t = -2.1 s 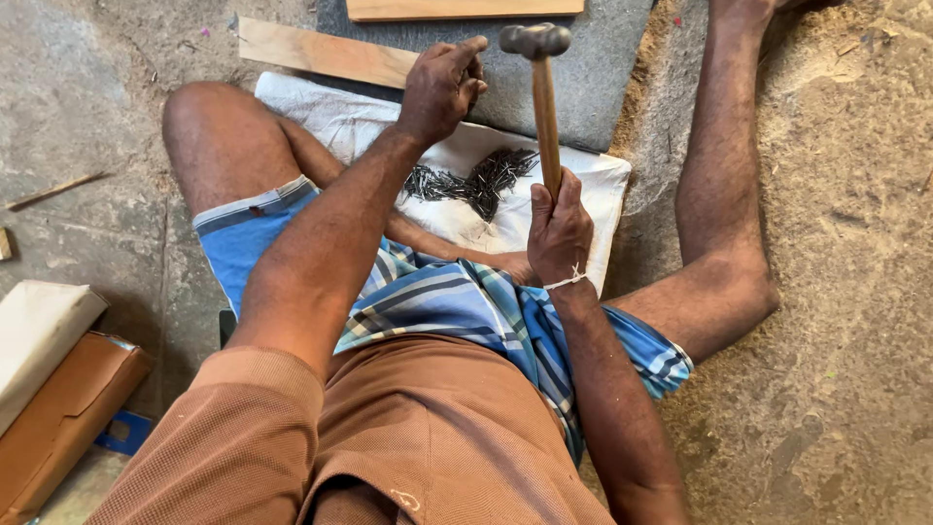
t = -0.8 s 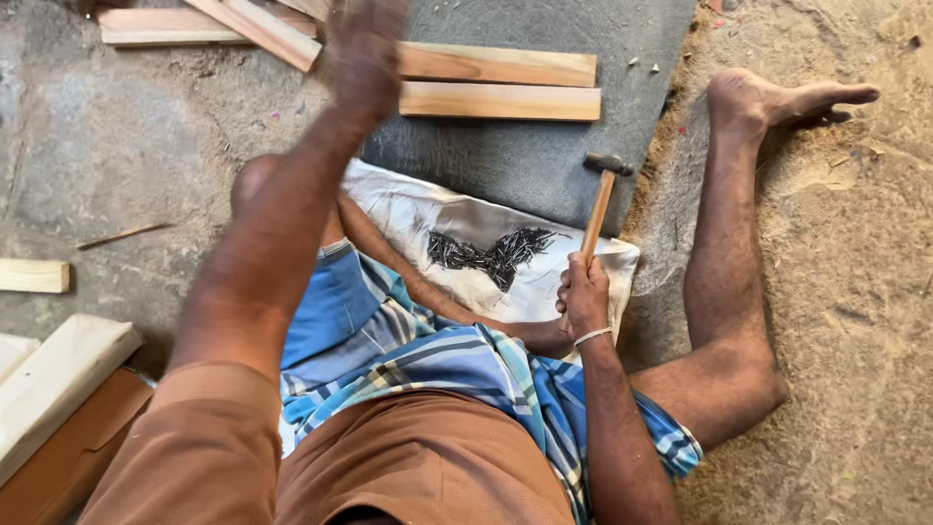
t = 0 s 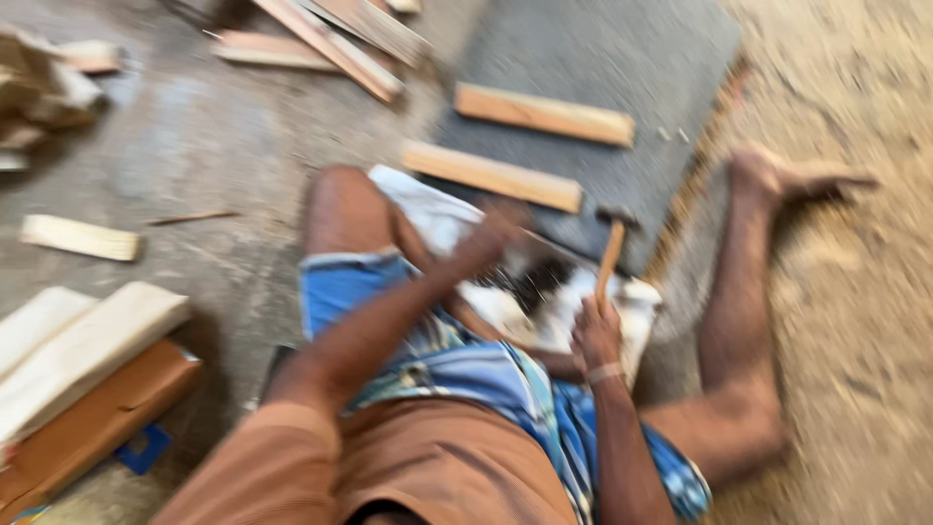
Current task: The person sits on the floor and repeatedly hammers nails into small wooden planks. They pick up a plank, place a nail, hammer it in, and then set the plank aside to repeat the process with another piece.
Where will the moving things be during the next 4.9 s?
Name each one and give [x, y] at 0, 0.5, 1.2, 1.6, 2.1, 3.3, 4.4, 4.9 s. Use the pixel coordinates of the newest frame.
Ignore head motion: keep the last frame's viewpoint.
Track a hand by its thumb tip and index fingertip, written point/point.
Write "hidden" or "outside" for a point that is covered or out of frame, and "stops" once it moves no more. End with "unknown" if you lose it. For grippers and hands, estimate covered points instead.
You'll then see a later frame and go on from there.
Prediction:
hammer with wooden handle: [609, 260] [591, 264] [604, 258] [608, 252] [601, 226] [617, 258] [608, 253] [611, 245]
small wooden plank: [491, 175] [491, 175] [491, 175] [484, 164] [481, 163] [485, 144] [470, 160] [469, 157]
left hand: [516, 240]/[518, 231] [536, 279]/[544, 266] [544, 191]/[552, 176] [563, 180]/[570, 169] [561, 180]/[566, 170] [438, 108]/[415, 87] [542, 200]/[554, 195] [558, 179]/[564, 171]
right hand: [589, 297]/[587, 307] [577, 299]/[572, 308] [585, 291]/[581, 304] [587, 289]/[585, 304] [591, 280]/[613, 273] [596, 292]/[593, 305] [588, 291]/[587, 304] [595, 284]/[592, 297]

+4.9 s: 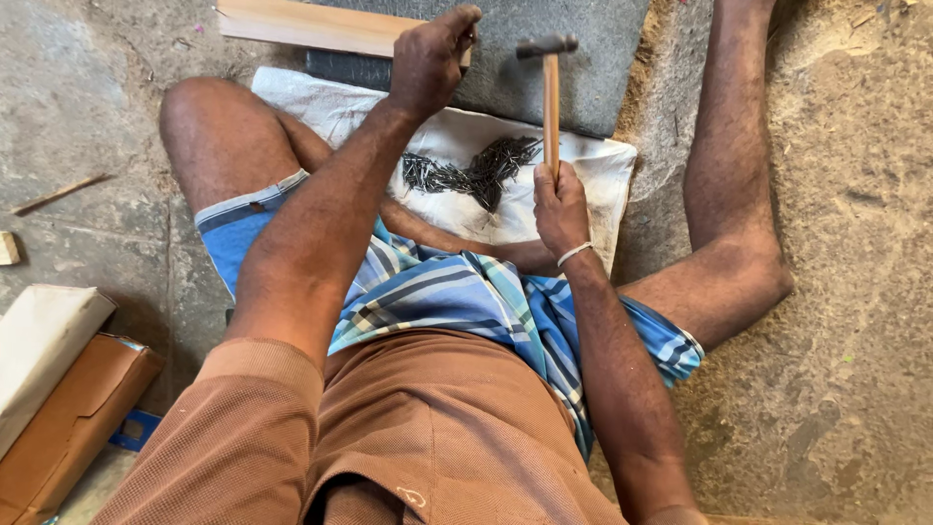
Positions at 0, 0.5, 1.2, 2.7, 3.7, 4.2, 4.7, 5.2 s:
hammer with wooden handle: [551, 109] [529, 90] [588, 115] [524, 133] [538, 137] [519, 110] [516, 99] [592, 154]
small wooden plank: [343, 31] [338, 29] [317, 16] hidden hidden hidden hidden hidden
small wooden plank: outside outside outside outside [330, 66] [329, 57] [323, 44] [376, 16]
left hand: [471, 33]/[475, 19] [455, 33]/[460, 8] [380, 30]/[403, 18] [498, 195]/[496, 185] [470, 75]/[470, 41] [464, 68]/[465, 31] [445, 76]/[451, 17] outside
right hand: [540, 163]/[541, 179] [531, 162]/[552, 144] [568, 167]/[566, 181] [516, 192]/[518, 202] [529, 188]/[529, 205] [526, 178]/[545, 164] [522, 190]/[536, 179] [564, 194]/[562, 206]

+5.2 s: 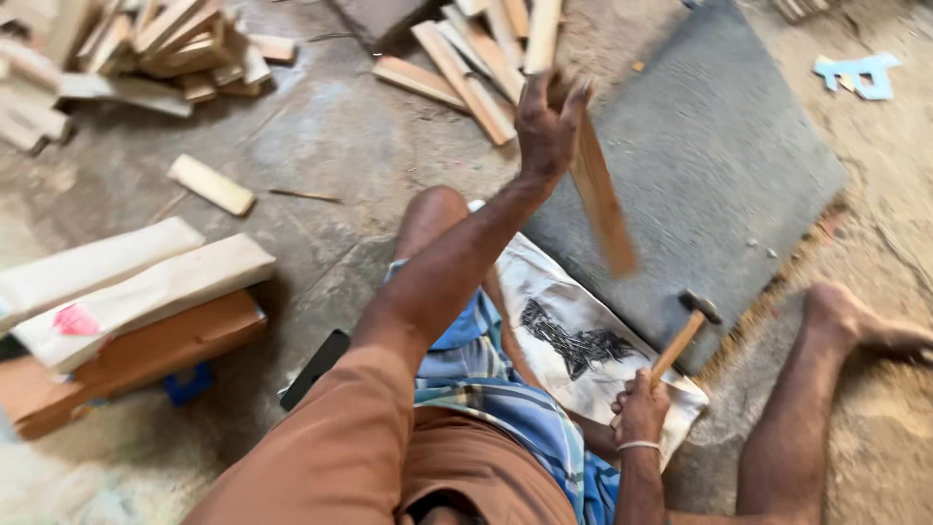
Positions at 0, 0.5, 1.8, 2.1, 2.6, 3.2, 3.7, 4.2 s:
hammer with wooden handle: [676, 344] [624, 311] [636, 325] [639, 322] [639, 315] [638, 301] [653, 290] [654, 306]
small wooden plank: [596, 182] [536, 210] [536, 210] [536, 210] [536, 210] [519, 195] [519, 193] [526, 203]
left hand: [585, 91]/[559, 73] [557, 271]/[569, 240] [572, 337]/[577, 324] [560, 325]/[584, 316] [569, 306]/[588, 292] [601, 237]/[613, 220] [593, 230]/[612, 212] [580, 256]/[611, 233]
right hand: [641, 363]/[633, 372] [601, 346]/[597, 355] [608, 353]/[608, 363] [609, 354]/[609, 366] [600, 346]/[600, 359] [613, 340]/[613, 347] [624, 342]/[641, 336] [630, 350]/[637, 340]

